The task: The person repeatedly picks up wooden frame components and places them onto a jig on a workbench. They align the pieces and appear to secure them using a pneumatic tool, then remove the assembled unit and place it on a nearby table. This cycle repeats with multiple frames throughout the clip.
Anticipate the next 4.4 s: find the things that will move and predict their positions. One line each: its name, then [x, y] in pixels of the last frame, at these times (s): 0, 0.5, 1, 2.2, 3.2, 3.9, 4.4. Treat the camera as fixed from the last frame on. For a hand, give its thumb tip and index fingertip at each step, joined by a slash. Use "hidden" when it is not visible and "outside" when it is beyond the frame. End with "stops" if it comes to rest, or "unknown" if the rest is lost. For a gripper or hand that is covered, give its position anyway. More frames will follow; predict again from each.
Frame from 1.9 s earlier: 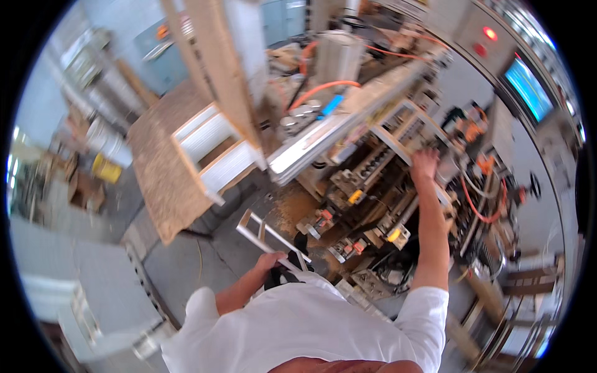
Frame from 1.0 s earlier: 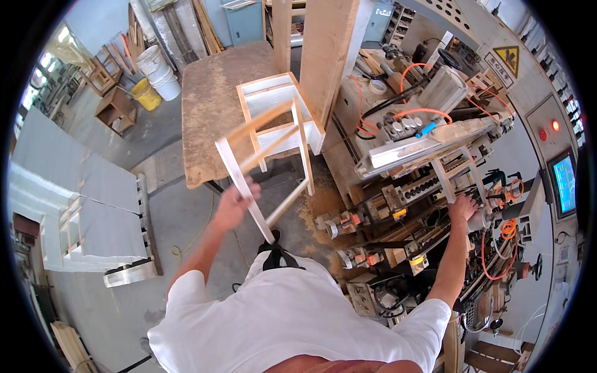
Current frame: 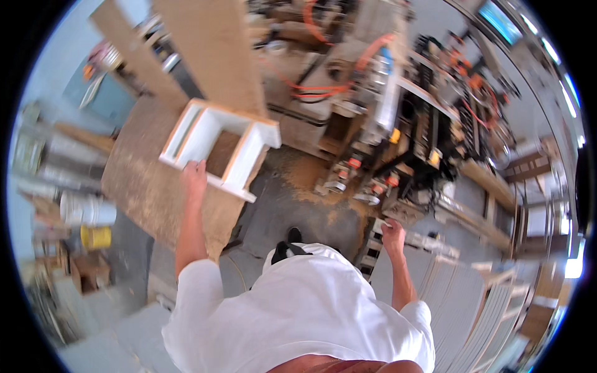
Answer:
wooden frame with white edges: hidden [498, 331] [503, 309] [425, 128] [419, 119] [416, 110] [422, 89]
left hand: [204, 163]/[199, 168] [359, 236]/[358, 232] [412, 271]/[412, 261] [391, 136]/[395, 131] [381, 133]/[384, 127] [384, 119]/[384, 113] [387, 97]/[389, 101]
right hand: [383, 226]/[387, 221] [490, 305]/[504, 304] [484, 317]/[493, 317] [424, 172]/[429, 161] [418, 164]/[421, 153] [420, 151]/[420, 139] [422, 121]/[421, 112]

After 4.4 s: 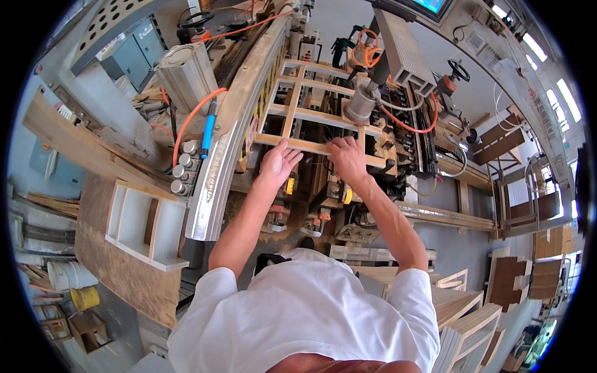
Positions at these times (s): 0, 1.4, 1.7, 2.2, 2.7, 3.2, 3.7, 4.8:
wooden frame with white edges: [322, 93] [313, 173] [308, 220] [265, 275] [258, 275] [249, 264] [197, 274] [151, 220]
wooden frame with white edges: [322, 121] [317, 96] [317, 99] [317, 97] [321, 98] [317, 101] [315, 92] [326, 103]
left hand: [284, 141]/[292, 142] [305, 200]/[314, 199] [293, 257]/[303, 254] [249, 288]/[254, 286] [254, 275]/[256, 277] [264, 276]/[267, 273] [225, 310]/[223, 304] [128, 239]/[124, 245]
right hand: [333, 158]/[330, 148] [325, 120]/[325, 116] [324, 121]/[325, 115] [328, 116]/[326, 110] [326, 116]/[324, 108] [326, 114]/[324, 105] [324, 116]/[324, 104] [301, 252]/[303, 245]

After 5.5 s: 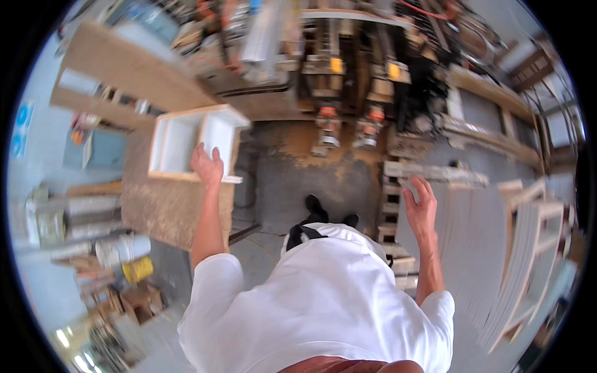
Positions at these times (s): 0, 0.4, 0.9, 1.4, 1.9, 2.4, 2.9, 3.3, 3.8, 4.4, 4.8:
wooden frame with white edges: [350, 7] [350, 7] [350, 7] [350, 7] [350, 7] [350, 7] [350, 7] [350, 7] [350, 7] [341, 1] [352, 40]
wooden frame with white edges: [534, 266] [534, 266] [549, 232] [471, 131] [378, 82] [351, 42] [347, 40] [346, 16] outside outside outside
left hand: [218, 150]/[205, 146] [316, 180]/[309, 176] [221, 186]/[217, 187] [300, 182]/[303, 178] [344, 97]/[357, 96] [329, 71]/[336, 69] [325, 69]/[333, 66] [321, 48]/[329, 48] [347, 56]/[352, 56] [325, 20]/[337, 21] [352, 73]/[360, 71]
right hand: [408, 190]/[413, 179] [524, 260]/[538, 258] [541, 260]/[548, 255] [477, 197]/[489, 175] [383, 138]/[390, 121] [379, 90]/[379, 77] [375, 82]/[374, 70] [370, 52]/[367, 42] [358, 15]/[354, 13] [354, 17]/[351, 15] [352, 16]/[349, 15]

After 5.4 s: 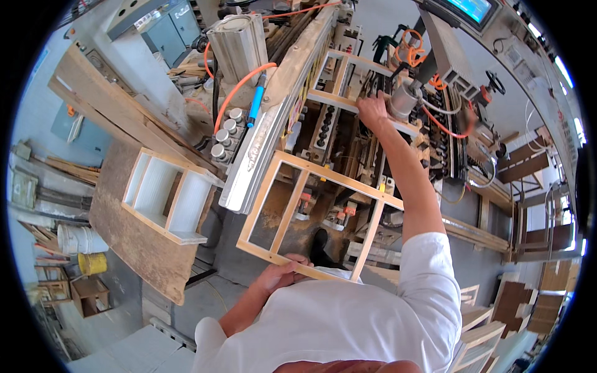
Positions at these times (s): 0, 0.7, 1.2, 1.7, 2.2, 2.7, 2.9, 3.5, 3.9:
wooden frame with white edges: [322, 219] [275, 253] [263, 247] [209, 251] [147, 219] [161, 196] [161, 193] [166, 194] [166, 194]
left hand: [294, 264]/[302, 261] [269, 256]/[271, 256] [280, 260]/[280, 258] [243, 285]/[242, 279] [126, 242]/[127, 235] [145, 210]/[142, 215] [165, 206]/[160, 203] [177, 200]/[171, 189] [270, 244]/[268, 232]
right hand: [364, 110]/[363, 106] [362, 114]/[358, 103] [363, 114]/[361, 101] [365, 111]/[362, 96] [364, 106]/[369, 89] [322, 232]/[326, 223] [330, 260]/[334, 252] outside outside

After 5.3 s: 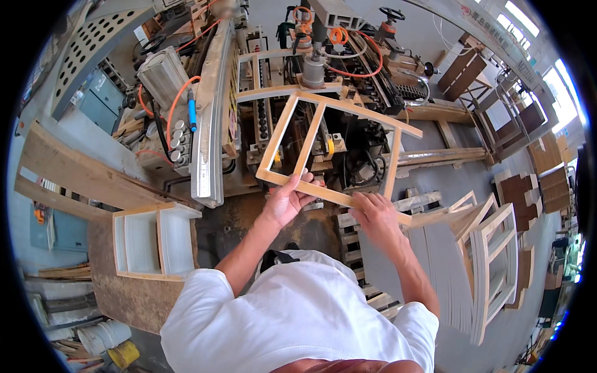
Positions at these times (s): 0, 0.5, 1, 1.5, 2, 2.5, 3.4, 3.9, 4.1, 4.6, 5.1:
wooden frame with white edges: [280, 73] [280, 73] [280, 73] [280, 73] [280, 73] [280, 73] [279, 101] [279, 102] [284, 110] [296, 166] [290, 214]
wooden frame with white edges: [336, 154] [290, 128] [288, 126] [291, 124] [286, 83] [274, 70] [271, 74] [269, 73] [272, 74] [274, 77] [278, 75]
left hand: [295, 175]/[307, 172] [263, 156]/[272, 153] [261, 157]/[269, 152] [263, 153]/[269, 149] [258, 120]/[265, 117] [277, 113]/[284, 114] [280, 111]/[286, 111] [277, 112]/[284, 111] [283, 122]/[288, 121] [304, 205]/[308, 199] [293, 256]/[298, 251]
right hand: [353, 212]/[356, 197] [318, 172]/[318, 159] [315, 168]/[314, 155] [316, 161]/[315, 148] [305, 109]/[300, 105] [295, 88]/[296, 88] [289, 88]/[287, 88] [290, 90]/[287, 90] [291, 88]/[288, 88] [292, 90]/[289, 90] [293, 90]/[290, 85]

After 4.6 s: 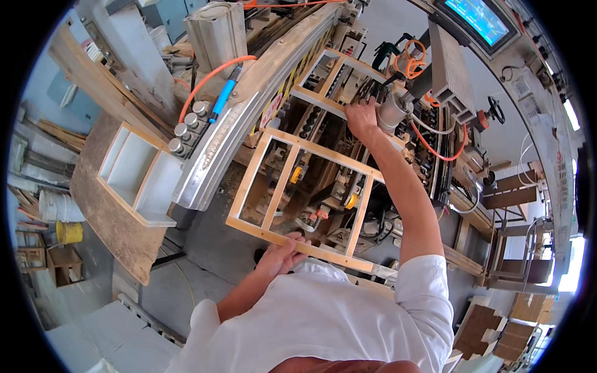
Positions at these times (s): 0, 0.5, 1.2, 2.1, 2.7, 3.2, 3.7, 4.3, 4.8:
wooden frame with white edges: [308, 200] [273, 239] [250, 252] [235, 235] [156, 242] [131, 179] [149, 164] stops
wooden frame with white edges: [347, 93] [352, 94] [352, 93] [346, 94] [348, 86] [363, 109] stops
left hand: [291, 240]/[299, 234] [252, 274]/[260, 270] [244, 255]/[247, 257] [251, 260]/[251, 255] [173, 290]/[166, 279] [103, 206]/[106, 199] [133, 187]/[123, 182] [159, 188]/[152, 177] [307, 325]/[314, 316]
right hand: [356, 117]/[353, 115] [357, 117]/[357, 110] [349, 115]/[348, 107] [356, 117]/[352, 103] [359, 113]/[359, 102] [312, 145]/[316, 132] [284, 271]/[289, 265] [303, 314]/[312, 309] outside

